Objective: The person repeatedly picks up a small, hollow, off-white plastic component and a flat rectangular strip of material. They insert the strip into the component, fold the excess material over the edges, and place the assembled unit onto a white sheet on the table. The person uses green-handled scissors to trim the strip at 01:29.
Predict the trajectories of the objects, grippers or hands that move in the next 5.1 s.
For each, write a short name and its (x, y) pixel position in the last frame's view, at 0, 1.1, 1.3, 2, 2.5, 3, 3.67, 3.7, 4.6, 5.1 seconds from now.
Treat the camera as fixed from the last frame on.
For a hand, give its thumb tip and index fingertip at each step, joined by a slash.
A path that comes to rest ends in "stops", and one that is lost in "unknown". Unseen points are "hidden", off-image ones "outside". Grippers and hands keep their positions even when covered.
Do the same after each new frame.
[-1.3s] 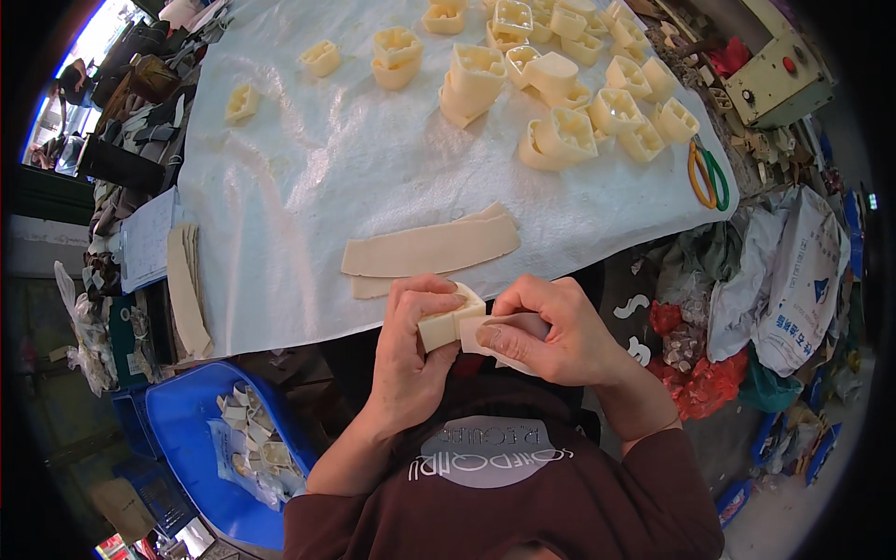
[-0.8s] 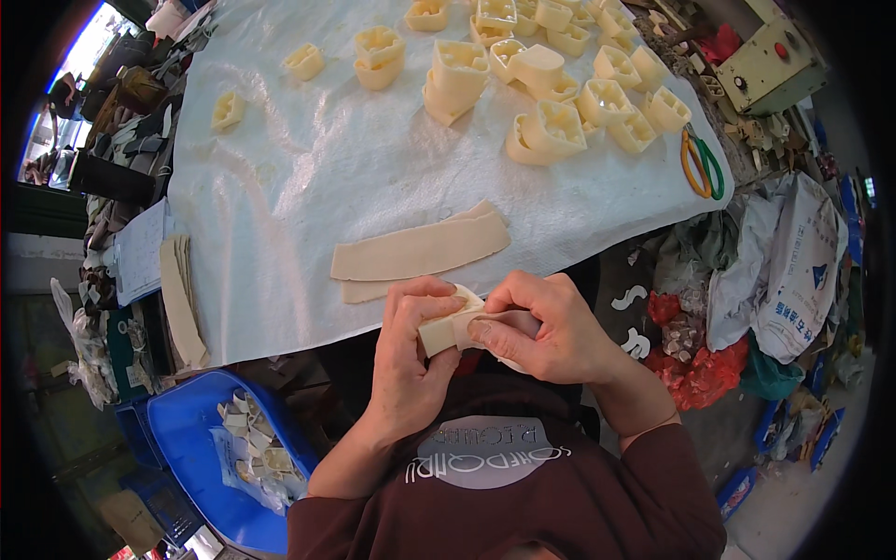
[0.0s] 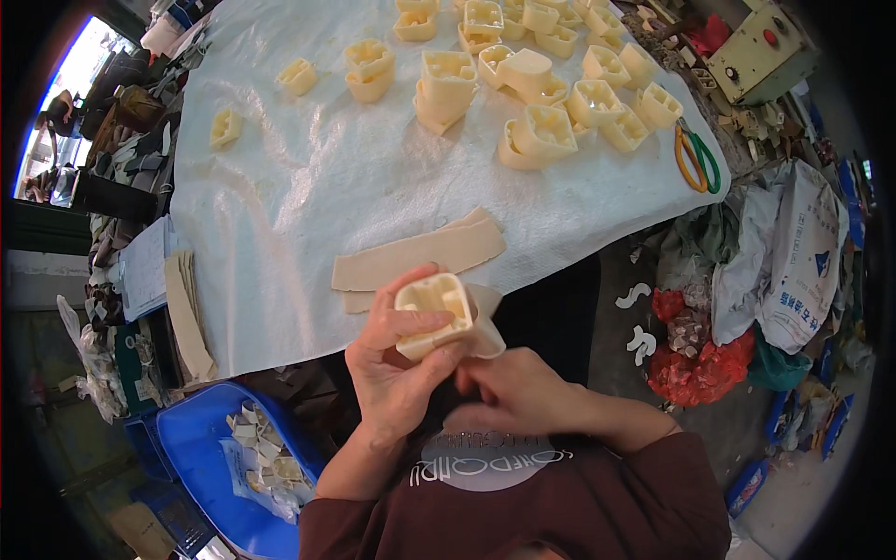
hollow off-white plastic component: (433, 312) (468, 341) (461, 319) (454, 327) (470, 355) (466, 333) (488, 354) (488, 354) (465, 310) (461, 316)
beige material strip: (483, 322) (527, 289) (535, 283) (532, 293) (514, 326) (487, 312) (472, 365) (472, 365) hidden hidden
left hand: (464, 351)/(446, 320) (491, 405)/(461, 367) (494, 362)/(456, 344) (501, 356)/(448, 308) (494, 404)/(475, 349) (503, 358)/(447, 275) (514, 388)/(494, 325) (513, 391)/(493, 326) (478, 345)/(439, 263) (421, 327)/(444, 253)
right hand: (460, 429)/(455, 372) (503, 315)/(483, 285) (509, 318)/(495, 282) (507, 319)/(504, 294) (507, 326)/(512, 314) (502, 352)/(514, 330) (507, 377)/(464, 278) (500, 374)/(465, 280) (484, 321)/(458, 263) (458, 381)/(459, 270)

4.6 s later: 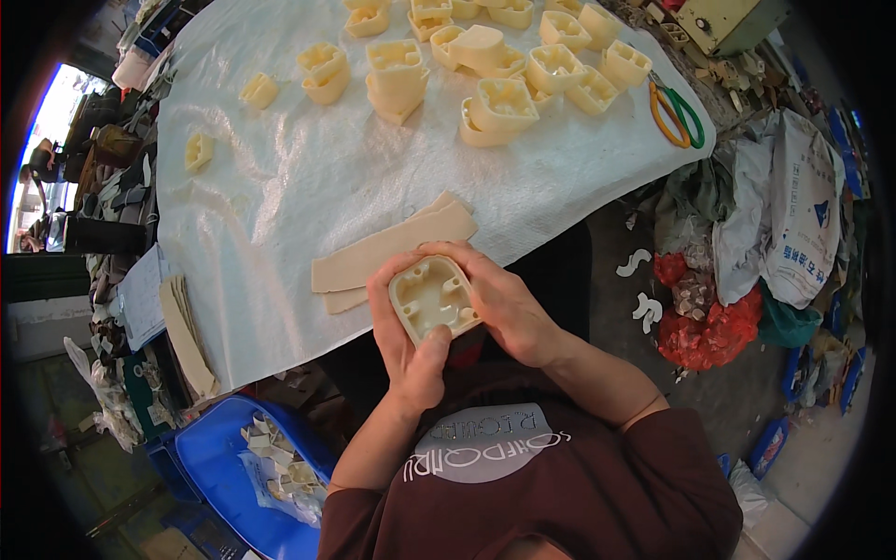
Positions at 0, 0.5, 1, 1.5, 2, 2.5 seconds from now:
hollow off-white plastic component: (435, 300) (433, 305) (430, 336) (447, 340) (417, 315) (451, 259)
left hand: (451, 334)/(405, 254) (389, 322)/(411, 243) (391, 291)/(432, 255) (371, 289)/(423, 239) (387, 285)/(399, 243) (398, 318)/(379, 245)
right hand: (452, 309)/(425, 252) (439, 372)/(427, 259) (445, 391)/(420, 288) (438, 279)/(430, 303) (443, 339)/(414, 265) (441, 319)/(445, 226)

